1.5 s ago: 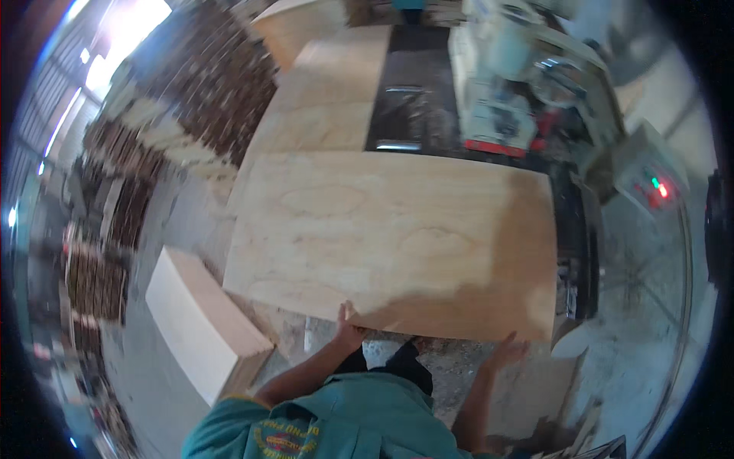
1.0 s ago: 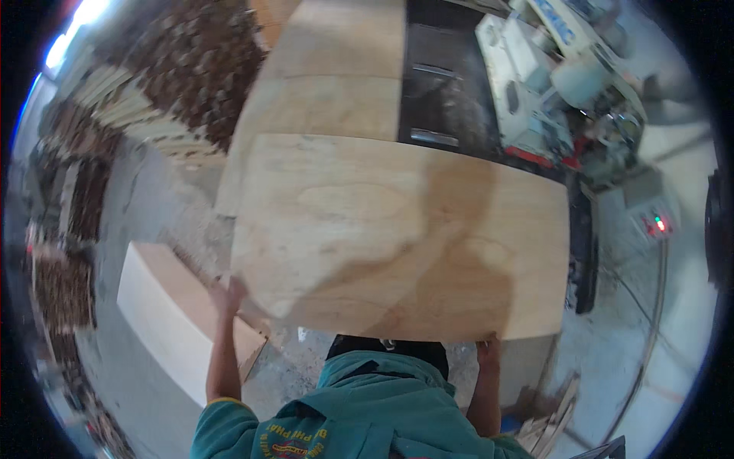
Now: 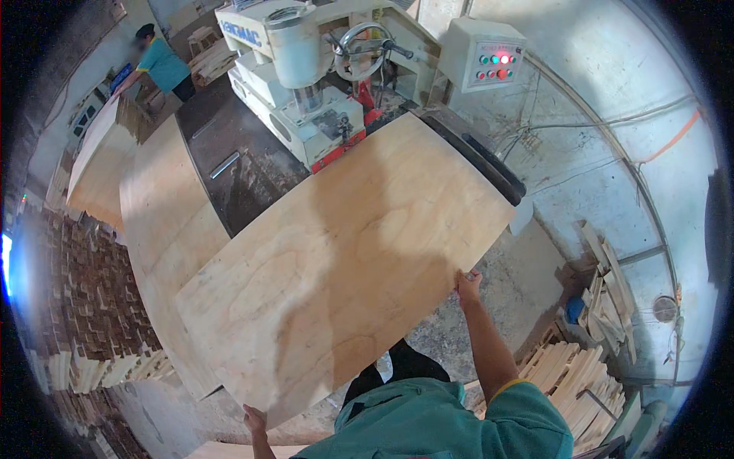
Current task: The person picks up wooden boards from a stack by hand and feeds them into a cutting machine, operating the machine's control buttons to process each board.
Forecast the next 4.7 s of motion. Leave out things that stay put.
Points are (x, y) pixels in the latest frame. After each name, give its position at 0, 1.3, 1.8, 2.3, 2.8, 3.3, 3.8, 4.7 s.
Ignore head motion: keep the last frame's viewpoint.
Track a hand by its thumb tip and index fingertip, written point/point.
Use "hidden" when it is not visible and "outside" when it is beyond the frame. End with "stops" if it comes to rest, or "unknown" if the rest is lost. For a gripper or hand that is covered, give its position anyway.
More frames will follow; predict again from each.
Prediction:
plywood board with oval grain: (341, 262) (329, 242) (302, 225) (283, 209) (269, 184) (259, 172) (234, 161) (221, 137)
left hand: (239, 404)/(254, 412) (225, 403)/(229, 391) (217, 370)/(212, 373) (202, 334)/(197, 338) (297, 243)/(286, 227) (281, 223)/(272, 213) (261, 203)/(255, 192) (240, 166)/(234, 157)
right hand: (456, 270)/(467, 270) (453, 254)/(454, 270) (423, 224)/(425, 240) (395, 193)/(397, 207) (368, 175)/(366, 185) (384, 204)/(385, 207) (377, 216)/(381, 214) (382, 220)/(389, 219)

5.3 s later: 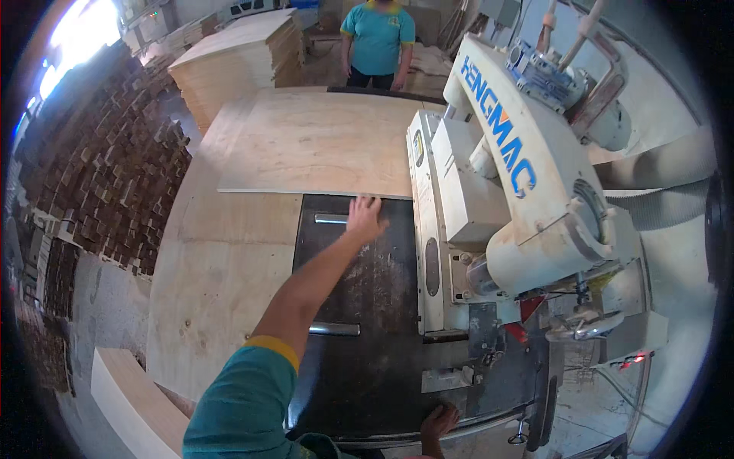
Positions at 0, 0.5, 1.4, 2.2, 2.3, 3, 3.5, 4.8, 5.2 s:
plywood board with oval grain: (350, 138) (309, 118) (309, 118) hidden hidden hidden hidden hidden hidden
pale plywood board: (124, 419) (124, 419) (124, 419) (124, 419) (124, 419) (124, 419) (124, 419) (160, 429) (153, 427)
left hand: (386, 226)/(379, 199) (282, 388)/(270, 372) outside outside unknown
right hand: (441, 406)/(449, 404) (424, 419)/(441, 412) (387, 419)/(393, 411) outside/(255, 458) outside unknown

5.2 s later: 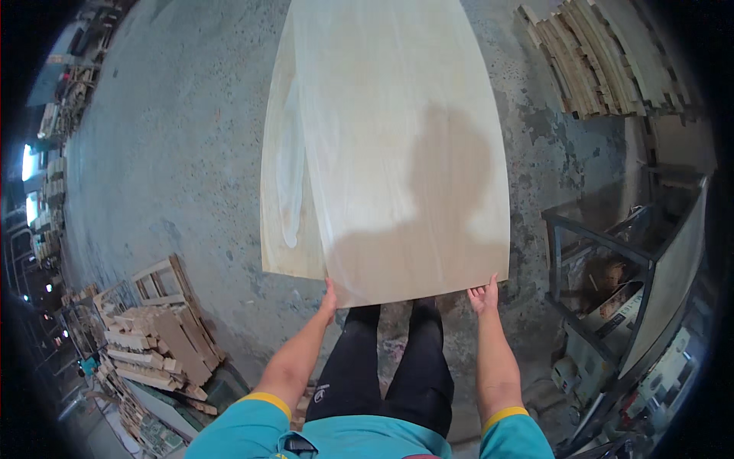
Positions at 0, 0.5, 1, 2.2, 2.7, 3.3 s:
pale plywood board: (398, 135) (418, 129) (429, 234) (536, 367) (517, 337) (536, 359)
left hand: (329, 276)/(337, 289) (347, 314)/(351, 324) (323, 398)/(341, 397) outside (392, 398)/(399, 392) (389, 365)/(406, 351)
right hand: (499, 273)/(483, 275) (530, 285)/(521, 278) (523, 378)/(519, 371) outside (571, 444)/(568, 439) (590, 454)/(588, 448)

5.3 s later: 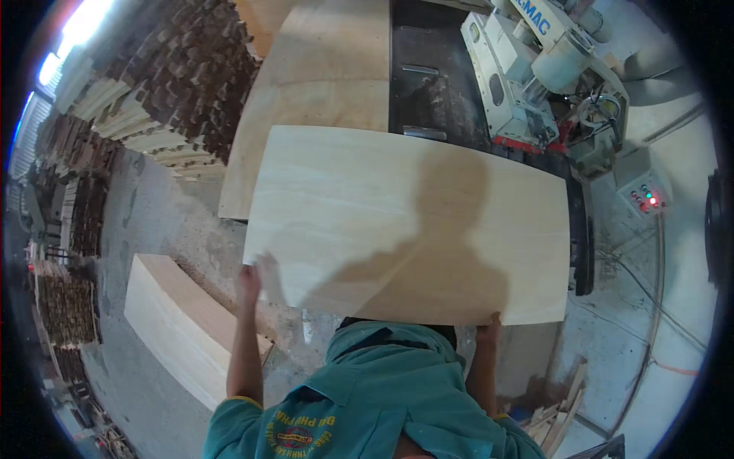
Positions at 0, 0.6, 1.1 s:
pale plywood board: (413, 224) (441, 226) (447, 220)
right hand: (499, 312)/(494, 306) (502, 313)/(506, 318) (510, 304)/(514, 308)

